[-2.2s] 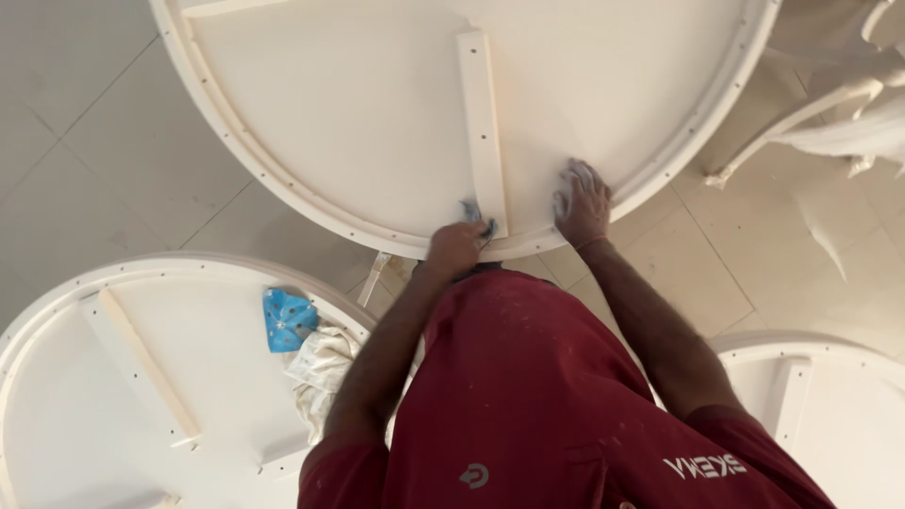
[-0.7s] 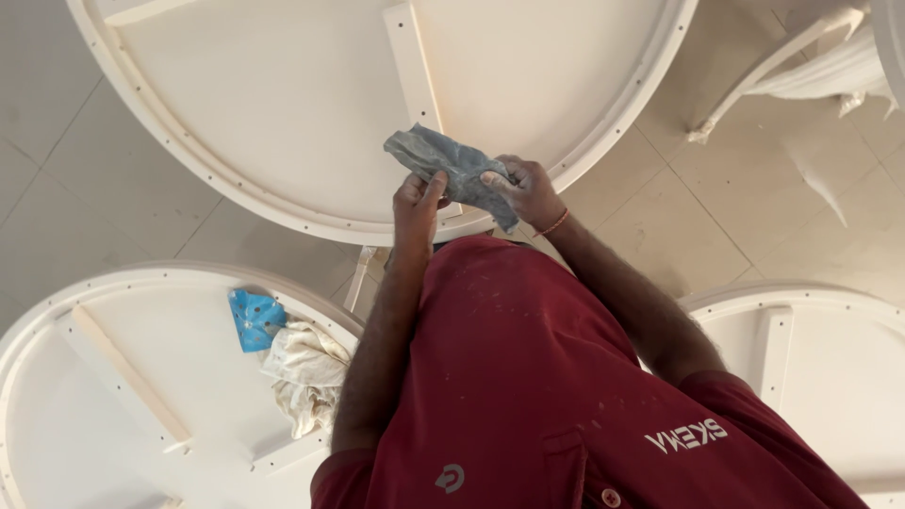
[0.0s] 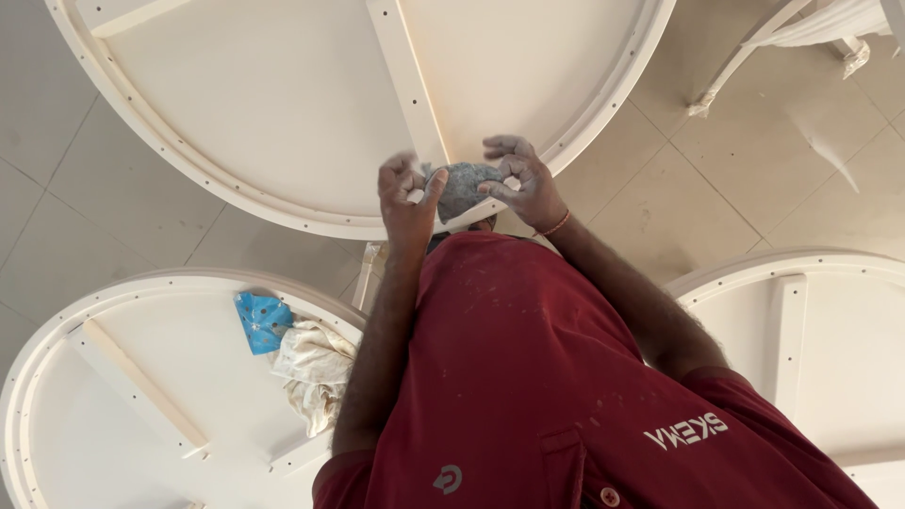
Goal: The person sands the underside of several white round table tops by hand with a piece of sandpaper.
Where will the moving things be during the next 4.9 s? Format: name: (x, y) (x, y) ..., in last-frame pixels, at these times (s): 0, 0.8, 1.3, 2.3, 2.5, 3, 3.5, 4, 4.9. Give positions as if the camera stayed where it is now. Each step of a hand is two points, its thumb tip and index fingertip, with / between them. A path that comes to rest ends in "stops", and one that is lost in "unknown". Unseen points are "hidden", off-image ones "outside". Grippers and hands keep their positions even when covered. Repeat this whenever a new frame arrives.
grey-blue sandpaper piece: (461, 188) (483, 190) (477, 160) (370, 13) (369, 7) (396, 87) (385, 14) (391, 61) (440, 184)
left hand: (440, 170)/(431, 188) (456, 166)/(445, 165) (447, 188)/(421, 150) (450, 192)/(412, 131) (454, 197)/(414, 134) (459, 201)/(422, 174) (443, 202)/(415, 207) (427, 230)/(387, 213) (410, 228)/(373, 224)
right hand: (479, 184)/(502, 185) (487, 178)/(476, 162) (465, 191)/(455, 158) (379, 45)/(358, 1) (378, 25)/outside (416, 118)/(383, 102) (398, 42)/(380, 38) (413, 92)/(398, 94) (461, 214)/(432, 216)

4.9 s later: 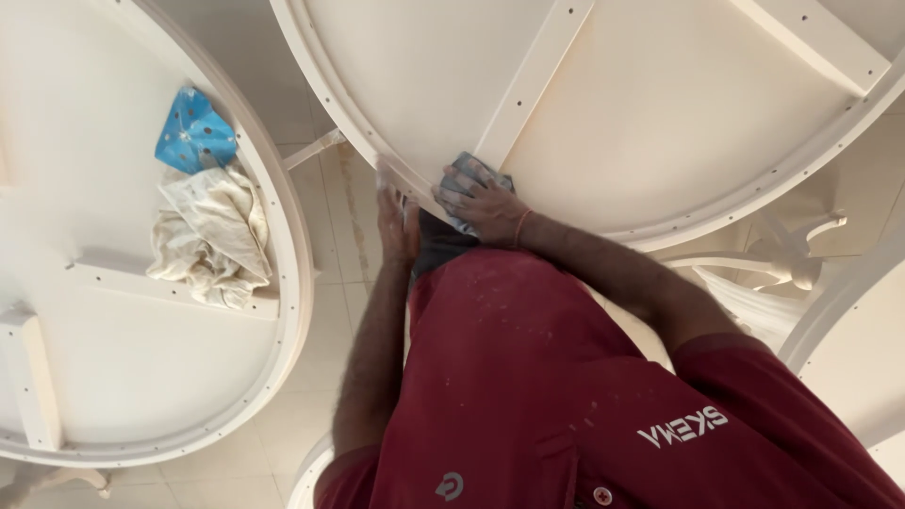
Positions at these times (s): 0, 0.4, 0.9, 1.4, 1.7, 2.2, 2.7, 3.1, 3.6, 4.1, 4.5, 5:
grey-blue sandpaper piece: (470, 187) (401, 130) (375, 94) (348, 58) (447, 182) (569, 216) (669, 232) (523, 227) (595, 234) (691, 231) (870, 129) (789, 151)
left hand: (417, 200)/(389, 166) (384, 172)/(376, 163) (394, 173)/(380, 163) (376, 168)/(374, 162) (368, 164)/(372, 161) (470, 218)/(444, 176) (480, 212)/(464, 170) (481, 212)/(464, 171) (482, 212)/(465, 172) (485, 212)/(468, 169) (482, 212)/(453, 188) (509, 213)/(472, 199)
right hand: (463, 225)/(440, 204) (396, 165)/(365, 137) outside (341, 95)/(315, 52) (430, 215)/(416, 185) (556, 247)/(540, 223) (639, 261)/(627, 247) (514, 248)/(506, 235) (581, 245)/(570, 234) (678, 254)/(661, 232) (830, 161)/(822, 140) (754, 174)/(757, 143)

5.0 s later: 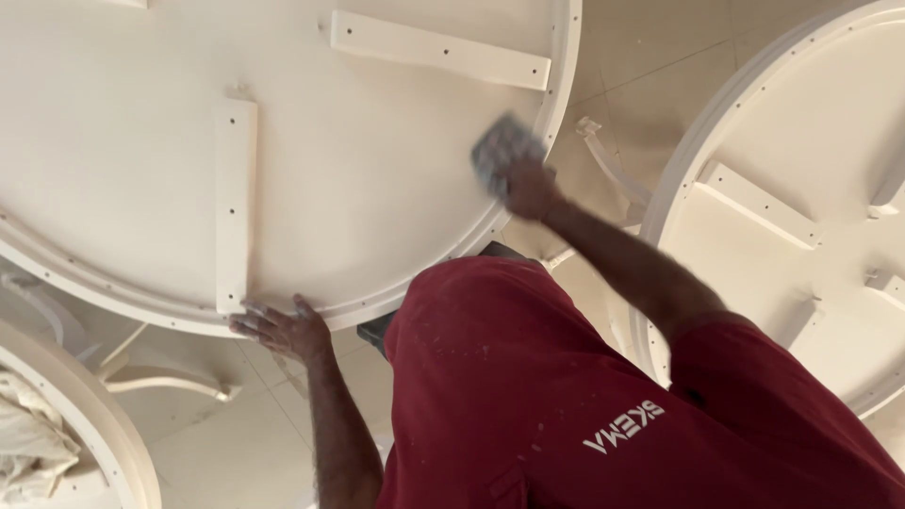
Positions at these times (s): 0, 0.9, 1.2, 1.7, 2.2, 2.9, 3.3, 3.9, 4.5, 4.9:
grey-blue sandpaper piece: (505, 153) (365, 232) (346, 88) (434, 119) (242, 16) (231, 7) (241, 52) (284, 93) (299, 89) (347, 98)
left hand: (296, 295)/(239, 301) (296, 299)/(239, 304) (297, 301)/(241, 305) (290, 300)/(240, 301) (286, 306)/(241, 305) (292, 305)/(247, 302) (289, 305)/(243, 301) (288, 304)/(240, 303) (252, 304)/(207, 283) (248, 312)/(204, 286)
right hand: (488, 182)/(477, 155) (384, 250)/(348, 240) (355, 134)/(327, 115) (419, 147)/(403, 111) (243, 60)/(209, 20) (243, 49)/(216, 34) (248, 95)/(222, 81) (283, 137)/(255, 114) (296, 128)/(272, 95) (332, 123)/(316, 85)

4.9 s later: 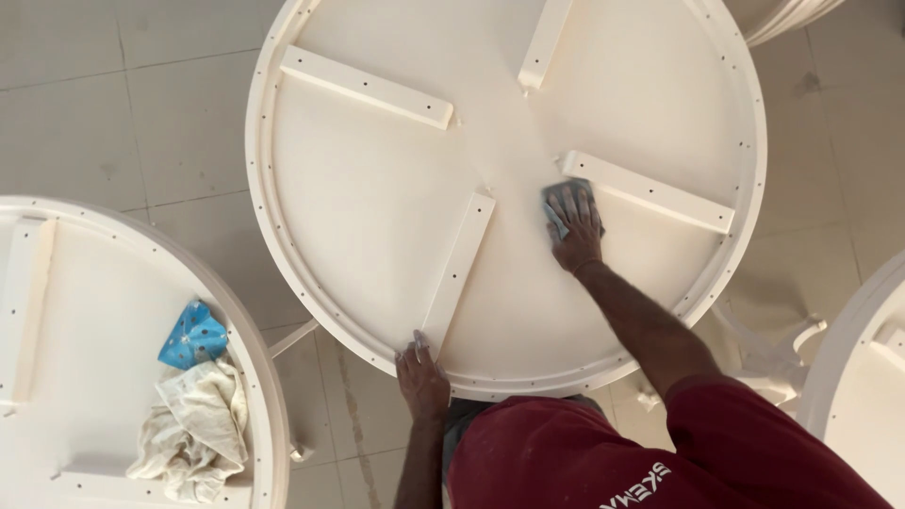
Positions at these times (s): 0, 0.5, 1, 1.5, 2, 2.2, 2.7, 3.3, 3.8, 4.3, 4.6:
grey-blue sandpaper piece: (570, 208) (470, 349) (559, 201) (469, 355) (528, 213) (613, 218) (492, 292) (635, 262) (580, 311) (581, 336) (446, 358)
left hand: (436, 362)/(416, 329) (436, 357)/(417, 331) (433, 355)/(420, 327) (444, 328)/(433, 291) (446, 337)/(429, 299) (448, 337)/(427, 300) (447, 337)/(427, 299) (450, 335)/(430, 295) stops
right hand: (549, 223)/(548, 194) (481, 365)/(456, 349) (536, 216)/(533, 189) (455, 374)/(444, 353) (512, 230)/(511, 205) (594, 225)/(601, 200) (494, 313)/(484, 281) (605, 271)/(621, 246) (587, 327)/(580, 308) (580, 348)/(577, 324) (454, 373)/(455, 371)

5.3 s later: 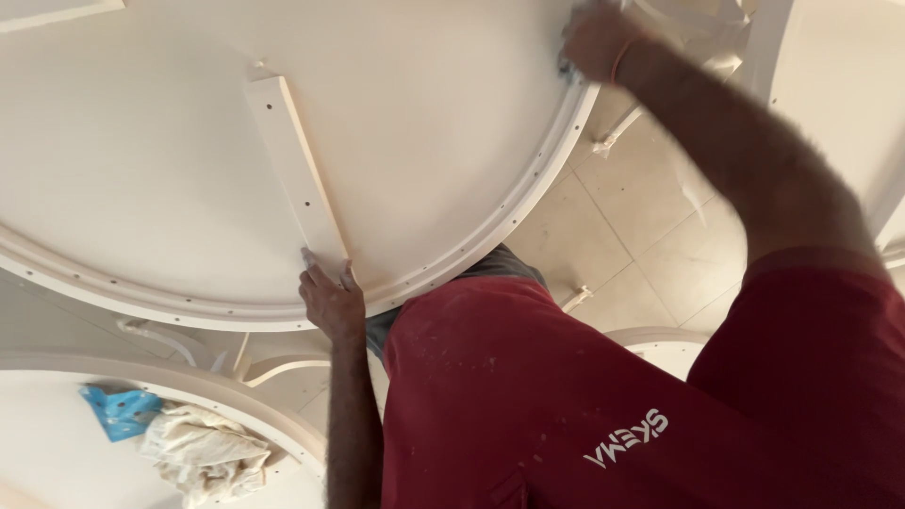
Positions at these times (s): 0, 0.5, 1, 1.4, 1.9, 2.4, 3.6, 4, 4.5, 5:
grey-blue sandpaper piece: (568, 54) (382, 273) (522, 159) (412, 274) outside (578, 25) outside outside stops
left hand: (351, 262)/(303, 251) (348, 263)/(302, 255) (414, 308)/(398, 293) (418, 309)/(395, 297) (421, 300)/(391, 292) (504, 247)/(482, 236) (567, 172)/(506, 169) (587, 141)/(519, 159) stops
right hand: (584, 59)/(582, 61) (410, 285)/(405, 282) (515, 179)/(506, 173) (441, 276)/(422, 269) (592, 19)/(572, 17) (588, 34)/(571, 43) outside outside outside outside

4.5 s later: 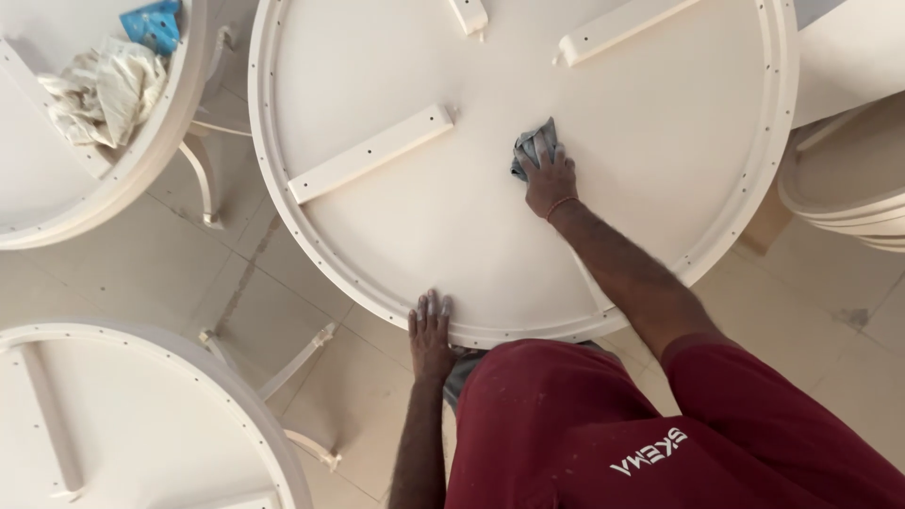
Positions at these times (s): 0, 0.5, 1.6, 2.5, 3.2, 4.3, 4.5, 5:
grey-blue sandpaper piece: (533, 148) (534, 152) (542, 174) (574, 229) (667, 328) (661, 291) (653, 286) (583, 185)
left hand: (470, 348)/(445, 294) (469, 352)/(446, 296) (473, 350)/(445, 296) (476, 348)/(452, 294) (578, 192)/(562, 140) (600, 301)/(602, 245) (585, 326)/(603, 283) (483, 291)/(464, 261)
right hand: (535, 180)/(520, 153) (541, 187)/(523, 157) (555, 200)/(536, 185) (576, 257)/(563, 235) (678, 325)/(665, 316) (655, 307)/(663, 281) (639, 302)/(648, 275) (557, 213)/(560, 174)

